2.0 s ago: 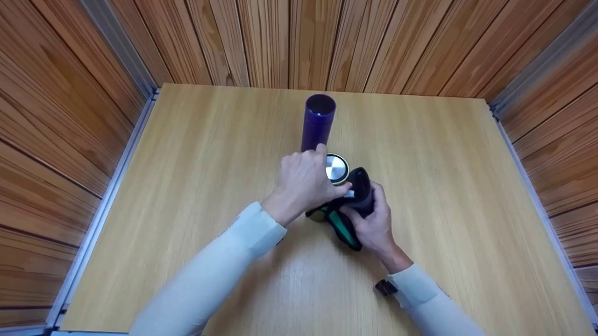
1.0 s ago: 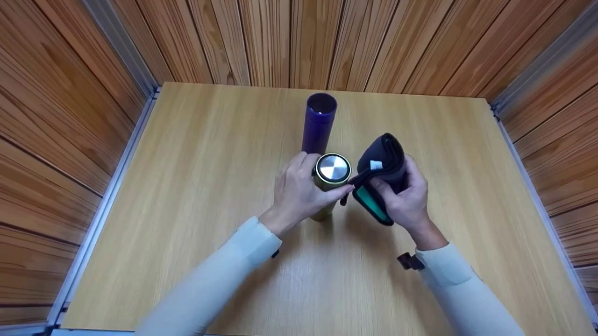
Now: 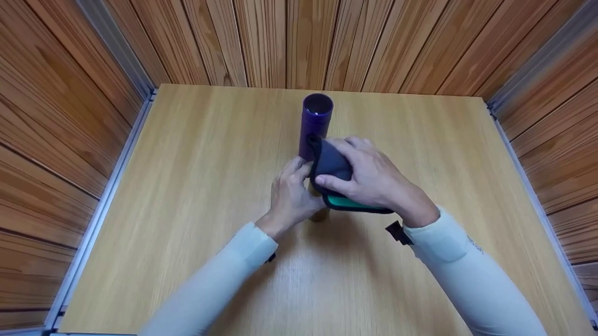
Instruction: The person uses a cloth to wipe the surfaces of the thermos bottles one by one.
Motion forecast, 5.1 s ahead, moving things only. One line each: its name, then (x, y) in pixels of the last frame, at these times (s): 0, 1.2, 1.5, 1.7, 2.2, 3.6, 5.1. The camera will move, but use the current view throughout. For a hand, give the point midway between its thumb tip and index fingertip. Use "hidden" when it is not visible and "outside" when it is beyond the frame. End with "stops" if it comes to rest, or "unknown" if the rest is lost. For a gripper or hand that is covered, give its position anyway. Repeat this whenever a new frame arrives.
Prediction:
gold thermos bottle with silver lid: (320, 199) (318, 187) (317, 200) (317, 205) (317, 191) (317, 210) (322, 187)
dark gray and green cloth: (336, 177) (344, 180) (332, 179) (328, 179) (336, 177) (331, 183) (353, 191)
right hand: (324, 161) (336, 158) (324, 163) (320, 160) (327, 149) (320, 154) (351, 164)

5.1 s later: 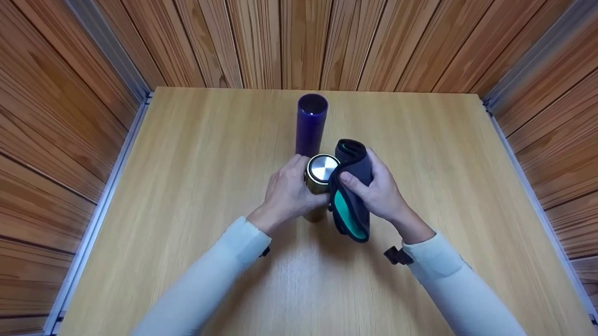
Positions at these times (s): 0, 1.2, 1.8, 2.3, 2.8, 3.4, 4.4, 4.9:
gold thermos bottle with silver lid: (319, 187) (318, 185) (300, 178) (299, 173) (300, 165) stops
left hand: (330, 180) (327, 171) (293, 156) (279, 148) (269, 141) stops
right hand: (347, 163) (346, 173) (338, 178) (356, 168) (368, 173) (370, 166) (364, 166) (365, 172)

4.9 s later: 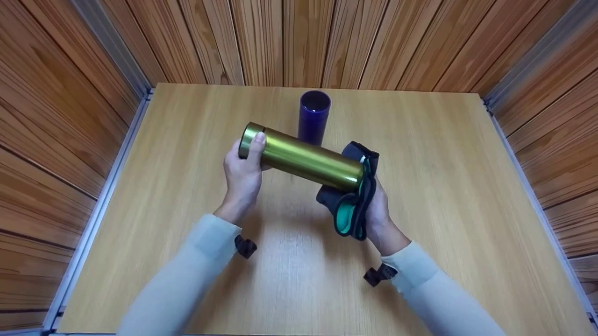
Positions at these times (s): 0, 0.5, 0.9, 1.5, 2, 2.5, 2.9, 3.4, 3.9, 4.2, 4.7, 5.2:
gold thermos bottle with silver lid: (303, 159) (307, 157) (308, 158) (299, 163) (274, 165) (252, 153) (240, 146) (232, 146) stops
dark gray and green cloth: (353, 194) (351, 200) (351, 195) (348, 202) (353, 203) (358, 204) stops
left hand: (268, 138) (272, 138) (273, 140) (274, 142) (265, 142) (254, 132) (242, 122) (232, 121) (232, 117) (242, 106) (286, 110) (308, 111)
right hand: (367, 169) (367, 170) (371, 171) (356, 179) (361, 181) (366, 184) stops

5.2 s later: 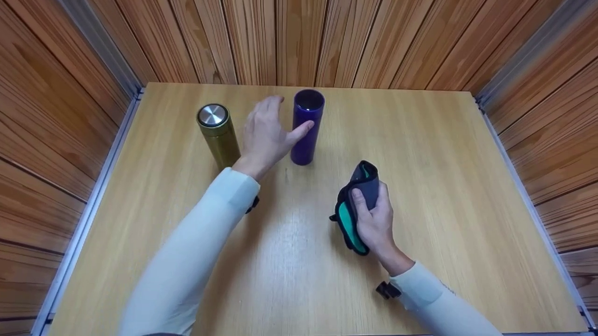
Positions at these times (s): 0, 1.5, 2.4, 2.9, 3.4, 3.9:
purple thermos bottle: (306, 129) (306, 136) (306, 157) (306, 171) (306, 182) (306, 185)
dark gray and green cloth: (355, 206) (357, 207) (357, 207) (356, 207) (352, 206) (338, 203)
left hand: (303, 110) (316, 107) (318, 133) (316, 149) (317, 161) (318, 163)
right hand: (364, 185) (366, 187) (366, 186) (365, 185) (361, 185) (345, 184)

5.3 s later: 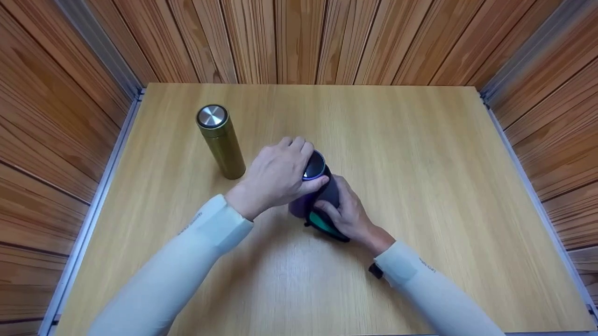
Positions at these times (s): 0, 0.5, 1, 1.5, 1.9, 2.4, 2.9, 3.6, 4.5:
dark gray and green cloth: (326, 205) (323, 197) (327, 198) (324, 199) (328, 189) (327, 204) (322, 203) (326, 201) (317, 206)
right hand: (325, 189) (324, 177) (327, 184) (326, 183) (329, 172) (328, 170) (325, 182) (326, 185) (319, 187)

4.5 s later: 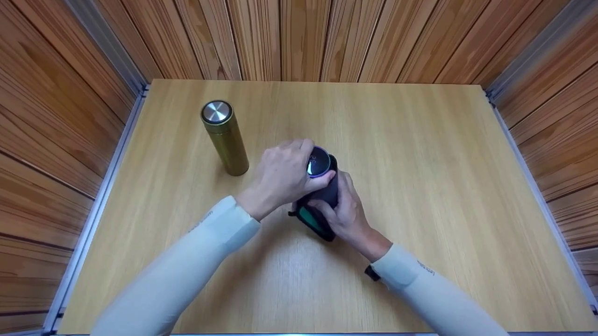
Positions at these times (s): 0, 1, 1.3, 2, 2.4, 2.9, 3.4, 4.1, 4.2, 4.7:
dark gray and green cloth: (320, 203) (320, 223) (328, 222) (337, 184) (335, 183) (331, 189) (334, 180) (332, 188) stops
right hand: (323, 184) (321, 202) (324, 201) (334, 164) (325, 159) (324, 163) (326, 157) (319, 161) (318, 162) (323, 163)

